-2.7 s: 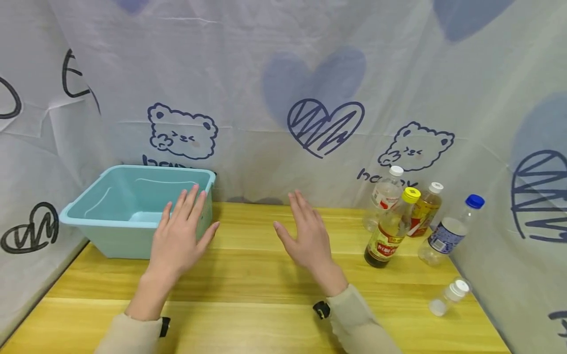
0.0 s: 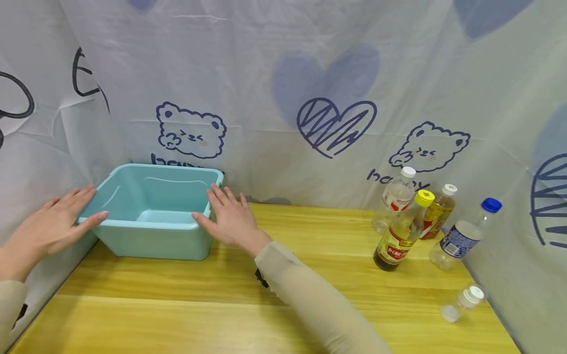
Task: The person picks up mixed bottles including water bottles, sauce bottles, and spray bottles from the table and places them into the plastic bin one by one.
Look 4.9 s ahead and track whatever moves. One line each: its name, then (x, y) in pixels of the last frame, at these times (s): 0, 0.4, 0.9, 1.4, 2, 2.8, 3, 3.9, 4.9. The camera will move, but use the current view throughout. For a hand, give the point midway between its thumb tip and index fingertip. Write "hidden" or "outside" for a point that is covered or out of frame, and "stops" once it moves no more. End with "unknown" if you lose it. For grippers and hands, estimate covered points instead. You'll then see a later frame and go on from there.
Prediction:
light blue plastic bin: (154, 212) (158, 214) (171, 216) (192, 219) (227, 229) (282, 237) (289, 239) (294, 240) (294, 240)
left hand: (109, 200) (112, 200) (125, 204) (144, 209) (181, 222) (234, 229) (242, 231) stops

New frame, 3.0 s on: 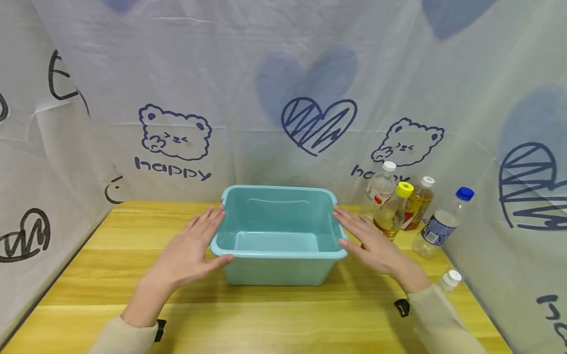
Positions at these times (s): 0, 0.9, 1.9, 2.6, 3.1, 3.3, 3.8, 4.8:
dark sauce bottle with yellow cap: (386, 222) (386, 222) (386, 222) (384, 226) (385, 226) (384, 227) (385, 226) (393, 199)
right hand: (332, 224) (369, 214) (393, 201) (387, 204) (385, 205) (386, 205) (387, 203) (398, 176)

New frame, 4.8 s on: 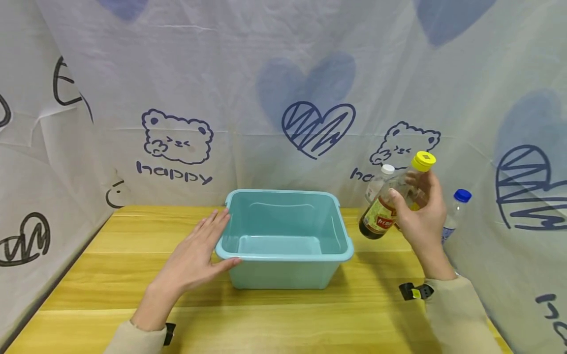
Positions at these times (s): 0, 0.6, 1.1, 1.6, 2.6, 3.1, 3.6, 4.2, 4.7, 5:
dark sauce bottle with yellow cap: (392, 200) (380, 175) (352, 162) (313, 164) (264, 196) (254, 211) stops
right hand: (396, 177) (386, 152) (355, 138) (314, 140) (260, 173) (250, 188) (247, 190) (252, 186) (278, 175) (307, 173)

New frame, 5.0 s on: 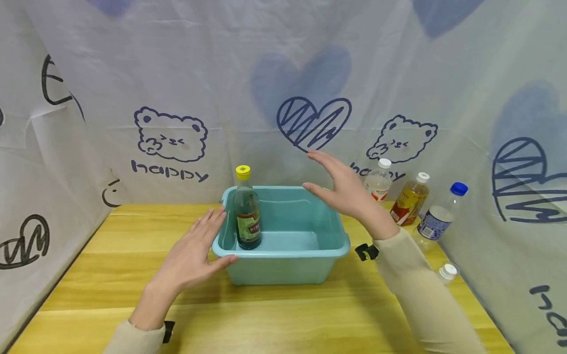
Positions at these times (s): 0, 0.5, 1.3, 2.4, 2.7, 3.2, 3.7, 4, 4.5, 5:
small clear bottle with white cap: (446, 274) (446, 274) (446, 274) (439, 283) (440, 283) (436, 281) (423, 267) (414, 253) (390, 224) (366, 203)
right hand: (303, 170) (354, 185) (423, 220) (436, 259) (433, 263) (430, 260) (415, 243) (408, 231) (387, 205) (367, 185)

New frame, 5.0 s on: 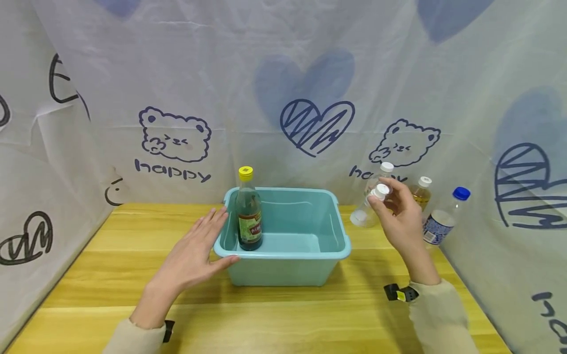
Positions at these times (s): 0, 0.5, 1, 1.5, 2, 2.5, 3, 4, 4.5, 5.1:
small clear bottle with white cap: (369, 205) (339, 188) (309, 176) (281, 184) (277, 204) (275, 223) (278, 229) stops
right hand: (369, 188) (340, 172) (308, 161) (276, 171) (272, 194) (271, 212) (274, 220) (272, 212) (270, 190) (292, 163)

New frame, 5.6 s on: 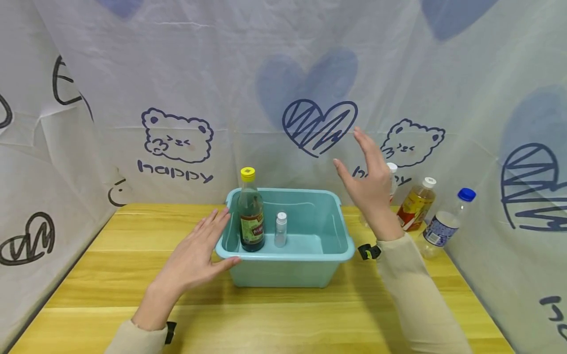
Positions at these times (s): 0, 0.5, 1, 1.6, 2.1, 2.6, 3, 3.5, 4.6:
clear water bottle with red and white label: (390, 184) (390, 184) (390, 184) (378, 196) (378, 196) (379, 198) (379, 195) (381, 185) (374, 165)
right hand: (340, 148) (378, 159) (386, 174) (380, 183) (378, 184) (379, 185) (380, 183) (383, 176) (383, 159)

